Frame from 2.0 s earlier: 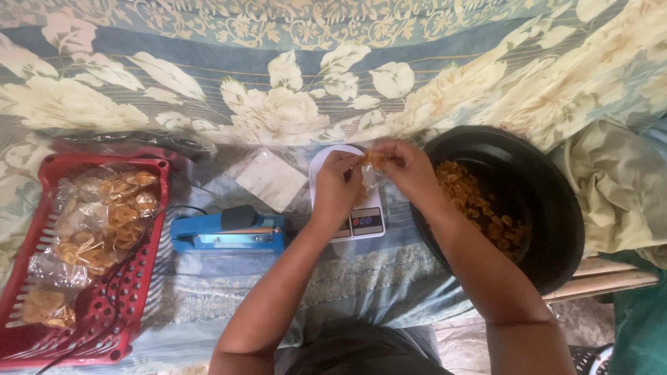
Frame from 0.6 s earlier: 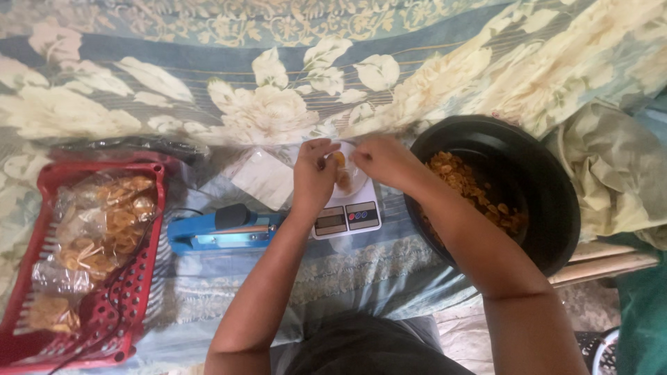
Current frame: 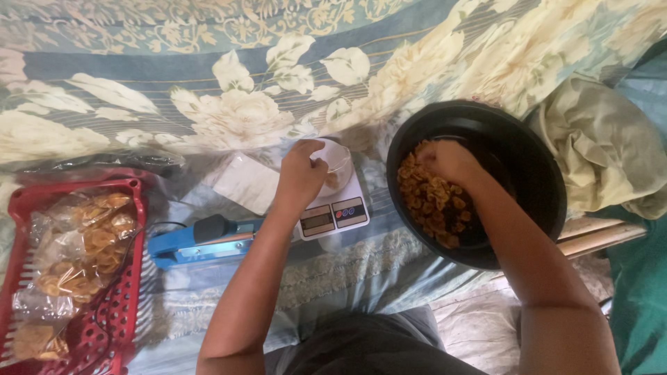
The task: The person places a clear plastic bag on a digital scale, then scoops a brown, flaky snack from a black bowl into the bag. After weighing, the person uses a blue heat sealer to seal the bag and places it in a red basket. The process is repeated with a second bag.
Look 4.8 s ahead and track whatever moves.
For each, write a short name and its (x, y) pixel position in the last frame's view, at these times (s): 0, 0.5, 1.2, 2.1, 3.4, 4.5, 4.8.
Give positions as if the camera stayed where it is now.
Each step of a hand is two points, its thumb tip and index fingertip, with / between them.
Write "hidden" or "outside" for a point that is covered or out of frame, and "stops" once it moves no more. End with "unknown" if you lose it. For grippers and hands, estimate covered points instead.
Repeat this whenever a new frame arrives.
pinch of brown snack chips: hidden hidden hidden hidden hidden (423, 170) (337, 155)
left hand: (318, 161)/(322, 144) (324, 161)/(327, 144) (329, 164)/(328, 146) (318, 169)/(314, 148) (319, 162)/(316, 145) (324, 175)/(322, 154) (326, 177)/(325, 154)
right hand: (419, 158)/(417, 155) (417, 173)/(407, 164) (365, 137)/(361, 129) (447, 183)/(442, 178) (442, 203)/(446, 195) (414, 180)/(420, 175) (333, 161)/(340, 154)

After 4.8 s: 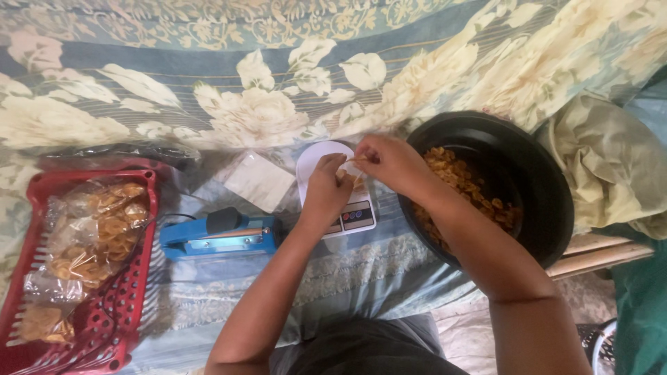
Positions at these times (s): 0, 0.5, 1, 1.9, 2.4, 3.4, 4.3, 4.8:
pinch of brown snack chips: hidden hidden hidden hidden (446, 200) (355, 164) (356, 162) (348, 164)
left hand: (345, 179)/(345, 157) (337, 169)/(335, 152) (338, 165)/(341, 148) (343, 170)/(343, 149) (349, 173)/(348, 154) (351, 173)/(356, 163) (354, 177)/(357, 157) (343, 170)/(345, 154)
right hand: (353, 164)/(360, 157) (343, 159)/(345, 150) (429, 151)/(426, 142) (474, 185)/(471, 178) (449, 197)/(445, 189) (363, 169)/(355, 153) (360, 171)/(355, 152) (354, 165)/(351, 154)

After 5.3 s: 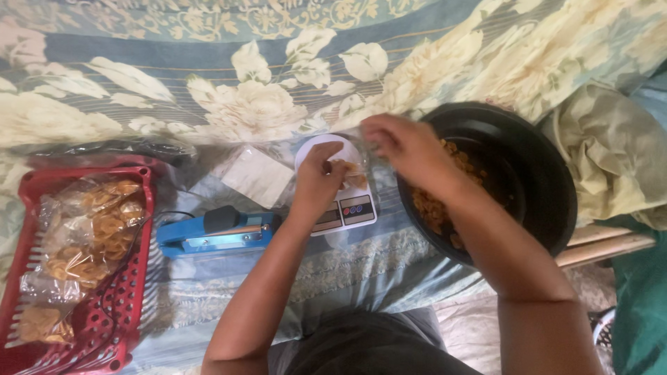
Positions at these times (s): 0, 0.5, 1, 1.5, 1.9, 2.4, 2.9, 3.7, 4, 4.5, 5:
small clear plastic bag: (353, 174) (348, 173) (356, 173) (345, 162) (360, 169) (362, 172) (359, 171) (357, 175) (337, 162) (329, 154) (328, 167)
pinch of brown snack chips: hidden (436, 188) (355, 155) hidden hidden hidden hidden hidden hidden hidden hidden
left hand: (342, 163)/(342, 145) (336, 161)/(336, 144) (346, 168)/(345, 147) (334, 155)/(335, 140) (347, 167)/(349, 145) (350, 171)/(352, 150) (349, 170)/(351, 149) (344, 167)/(345, 149) (315, 157)/(321, 144) (325, 176)/(327, 165) (311, 171)/(316, 159)
right hand: (375, 138)/(365, 127) (437, 197)/(438, 192) (363, 158)/(364, 148) (437, 202)/(434, 194) (447, 199)/(438, 191) (442, 196)/(436, 190) (446, 209)/(434, 199) (358, 166)/(353, 152) (349, 166)/(345, 163) (357, 165)/(339, 164) (409, 156)/(404, 150)

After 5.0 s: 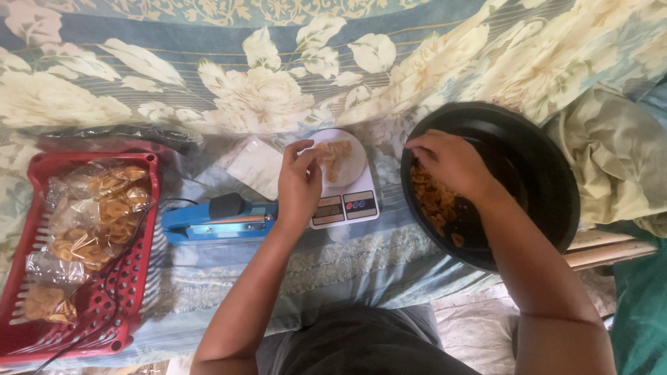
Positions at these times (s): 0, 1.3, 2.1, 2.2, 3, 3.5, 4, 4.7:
small clear plastic bag: (333, 160) (340, 165) (354, 173) (356, 170) (349, 166) (335, 153) stops
left hand: (316, 164)/(321, 153) (338, 168)/(341, 154) (344, 168)/(354, 154) (347, 165)/(355, 150) (338, 161)/(338, 155) (316, 169)/(332, 167) (312, 189)/(327, 187) (325, 199)/(333, 181)
right hand: (415, 153)/(410, 146) (421, 178)/(425, 171) (376, 158)/(378, 153) (372, 164)/(373, 158) (377, 164)/(378, 163) (368, 179)/(364, 170) (417, 154)/(411, 138) (397, 178)/(383, 173)

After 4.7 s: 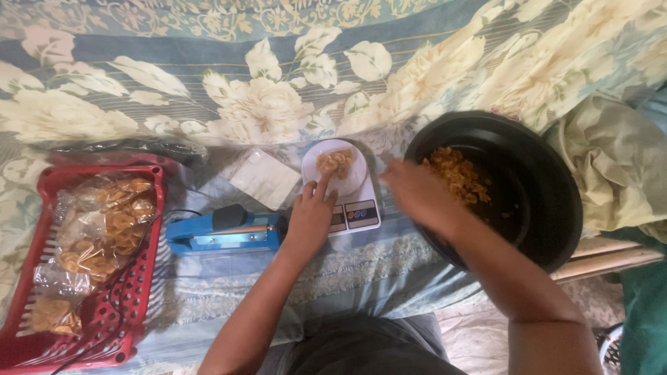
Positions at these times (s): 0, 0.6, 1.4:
small clear plastic bag: (336, 162) (336, 162) (351, 169)
left hand: (326, 208)/(334, 190) (328, 189)/(334, 172) (340, 167)/(353, 154)
right hand: (396, 187)/(383, 182) (436, 190)/(435, 182) (429, 168)/(426, 162)

